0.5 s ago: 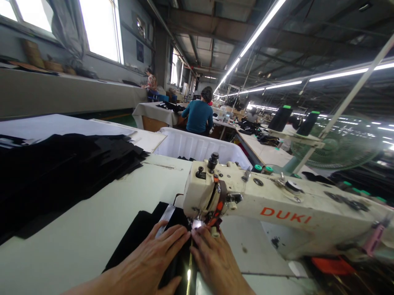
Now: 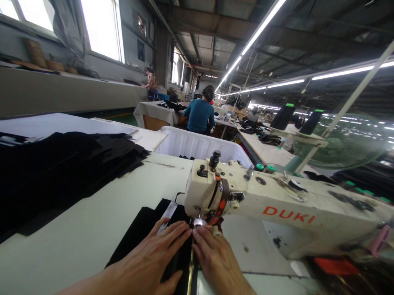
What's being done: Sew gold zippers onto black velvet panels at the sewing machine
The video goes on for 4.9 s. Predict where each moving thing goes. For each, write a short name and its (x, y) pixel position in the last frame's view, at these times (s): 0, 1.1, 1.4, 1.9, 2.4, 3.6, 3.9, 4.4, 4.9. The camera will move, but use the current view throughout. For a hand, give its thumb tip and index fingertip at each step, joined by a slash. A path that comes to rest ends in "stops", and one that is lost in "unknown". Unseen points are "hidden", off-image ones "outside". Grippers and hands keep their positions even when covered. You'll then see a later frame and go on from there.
black velvet panel with leather trim and white label: (148, 246) (134, 289) (135, 290) (139, 287) (136, 293) (145, 254) (149, 242) (152, 239) (156, 247)
gold zipper on black tape: (191, 269) outside outside outside outside (192, 270) (191, 263) (191, 275) (193, 272)
left hand: (174, 271)/(193, 234) outside outside outside outside outside outside/(204, 277) outside/(201, 274) outside/(203, 286)
right hand: (196, 245)/(191, 231) outside/(191, 294) outside outside outside (199, 258)/(186, 243) (209, 239)/(201, 227) (205, 228)/(201, 225) (203, 227)/(203, 224)

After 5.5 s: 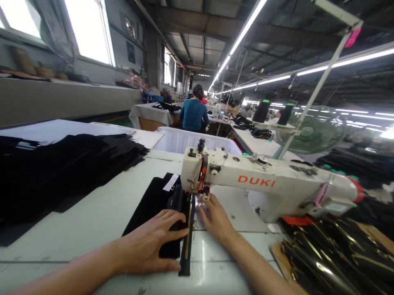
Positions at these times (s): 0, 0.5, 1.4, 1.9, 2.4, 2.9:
black velvet panel with leather trim and white label: (157, 209) (157, 196) (160, 186) (159, 185) (159, 184) (157, 186)
gold zipper on black tape: (188, 231) (188, 215) (188, 201) (188, 200) (188, 200) (185, 198)
left hand: (179, 263)/(193, 231) (180, 246)/(194, 215) (177, 222)/(188, 203) (175, 222)/(186, 201) (175, 222)/(186, 200) (176, 201)/(181, 186)
right hand: (198, 201)/(195, 195) (197, 214)/(190, 203) (197, 217)/(188, 203) (192, 217)/(187, 203) (197, 214)/(189, 204) (200, 213)/(192, 204)

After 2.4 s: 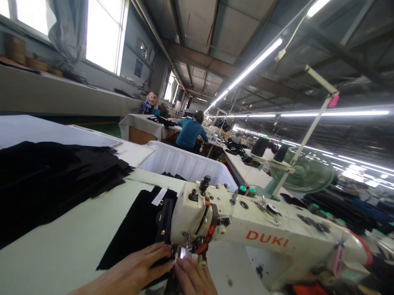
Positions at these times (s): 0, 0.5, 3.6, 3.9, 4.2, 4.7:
black velvet panel with leather trim and white label: (140, 229) (136, 234) outside outside outside outside
gold zipper on black tape: (175, 258) (171, 255) outside outside outside outside
left hand: outside/(174, 262) (159, 262)/(170, 235) (5, 184)/outside outside outside outside/(172, 279)
right hand: (183, 283)/(174, 265) (190, 286)/(181, 269) outside outside outside outside/(172, 285)

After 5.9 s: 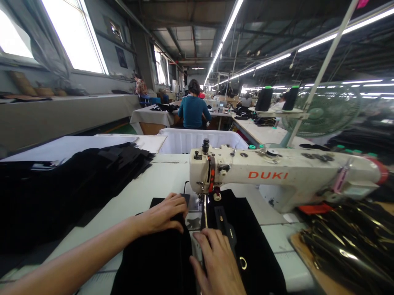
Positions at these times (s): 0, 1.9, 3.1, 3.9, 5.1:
black velvet panel with leather trim and white label: (243, 242) (241, 225) (233, 216) stops
plain black velvet panel: (157, 250) (177, 230) (173, 217) (171, 220) (174, 223)
left hand: (188, 231)/(185, 221) (207, 237)/(208, 217) (198, 239)/(205, 209) (198, 241)/(203, 210) (200, 233)/(204, 203)
right hand: (198, 257)/(192, 236) (218, 232)/(219, 239) (207, 220)/(203, 212) (207, 220)/(202, 211) (209, 213)/(203, 204)

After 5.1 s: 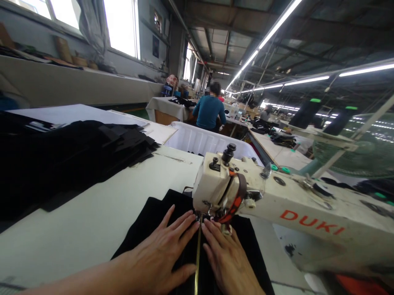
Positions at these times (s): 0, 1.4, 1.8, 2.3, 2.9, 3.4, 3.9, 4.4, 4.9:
black velvet panel with leather trim and white label: (237, 258) outside outside outside (240, 263) (238, 244) (236, 234) (239, 232) (237, 231)
gold zipper on black tape: (198, 258) (198, 290) (197, 282) (197, 281) (198, 244) (200, 226) (200, 220) stops
plain black velvet panel: (159, 242) (137, 289) (137, 288) (139, 286) (155, 236) (164, 216) (169, 206) stops
left hand: (189, 268)/(203, 225) outside outside outside outside/(194, 287) (170, 263)/(198, 249) (180, 243)/(203, 230) stops
right hand: (207, 243)/(201, 225) outside outside outside (195, 279)/(191, 282) (198, 247)/(193, 246) (206, 233)/(208, 220) (207, 214)/(207, 213) (204, 234)/(198, 229)

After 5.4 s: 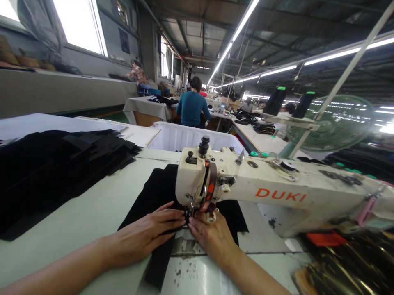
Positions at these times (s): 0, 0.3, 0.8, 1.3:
left hand: (172, 233)/(189, 224) (164, 238)/(191, 225) (172, 233)/(192, 217) (174, 235)/(191, 216)
right hand: (192, 223)/(189, 223) (192, 222)/(189, 220) (195, 218)/(190, 216) (198, 216)/(192, 216)

